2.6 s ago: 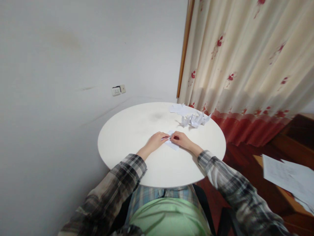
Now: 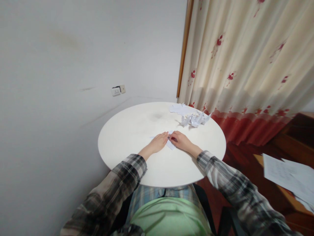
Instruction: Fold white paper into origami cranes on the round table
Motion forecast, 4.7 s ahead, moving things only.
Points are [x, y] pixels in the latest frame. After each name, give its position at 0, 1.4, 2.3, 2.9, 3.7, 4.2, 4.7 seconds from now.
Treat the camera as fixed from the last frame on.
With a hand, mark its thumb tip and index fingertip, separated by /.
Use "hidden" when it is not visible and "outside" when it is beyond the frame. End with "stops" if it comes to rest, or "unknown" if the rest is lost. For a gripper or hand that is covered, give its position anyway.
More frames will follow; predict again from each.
partly folded white paper: [170, 142] [169, 141] [169, 140] [169, 141] [172, 133] [169, 138] [169, 143]
left hand: [167, 139]/[170, 135] [168, 139]/[168, 134] [165, 141]/[168, 136] [165, 138]/[168, 136] [164, 129]/[163, 124] [167, 131]/[166, 135] [169, 135]/[167, 136]
right hand: [171, 140]/[170, 141] [170, 139]/[168, 134] [171, 139]/[166, 137] [171, 139]/[166, 137] [174, 130]/[172, 128] [172, 133]/[168, 135] [177, 127]/[171, 135]

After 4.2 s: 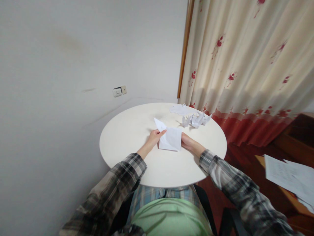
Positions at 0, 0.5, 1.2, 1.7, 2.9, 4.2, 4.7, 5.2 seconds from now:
partly folded white paper: [169, 138] [169, 142] [167, 144] [169, 143] [170, 141] [169, 139] [169, 137] [169, 136]
left hand: [167, 131]/[166, 134] [169, 135]/[168, 136] [169, 137]/[165, 129] [167, 137]/[165, 128] [172, 144]/[172, 134] [165, 132]/[166, 128] [164, 131]/[165, 129] [170, 142]/[173, 137]
right hand: [172, 133]/[168, 134] [178, 126]/[171, 135] [172, 140]/[171, 134] [173, 139]/[174, 132] [172, 137]/[168, 136] [171, 138]/[168, 137] [174, 133]/[171, 135] [174, 136]/[170, 134]

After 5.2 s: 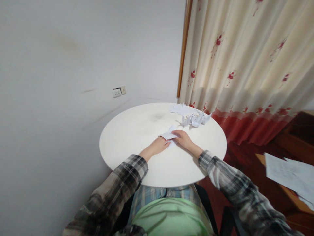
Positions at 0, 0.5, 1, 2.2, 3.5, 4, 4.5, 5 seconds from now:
right hand: [174, 137]/[171, 134] [176, 133]/[175, 133] [177, 134]/[174, 130] [177, 136]/[172, 135] [175, 135]/[173, 134] [175, 135]/[173, 134] [174, 136]/[171, 134] [172, 138]/[174, 124]

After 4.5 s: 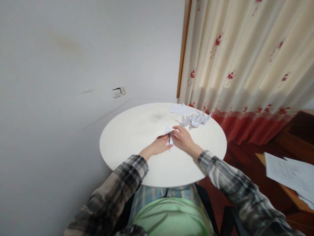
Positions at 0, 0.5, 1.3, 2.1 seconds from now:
left hand: [172, 145]/[172, 139] [170, 141]/[172, 135] [169, 141]/[171, 138] [169, 139]/[170, 138]
right hand: [174, 136]/[171, 134] [172, 138]/[174, 124] [170, 142]/[169, 131] [169, 142]/[168, 133]

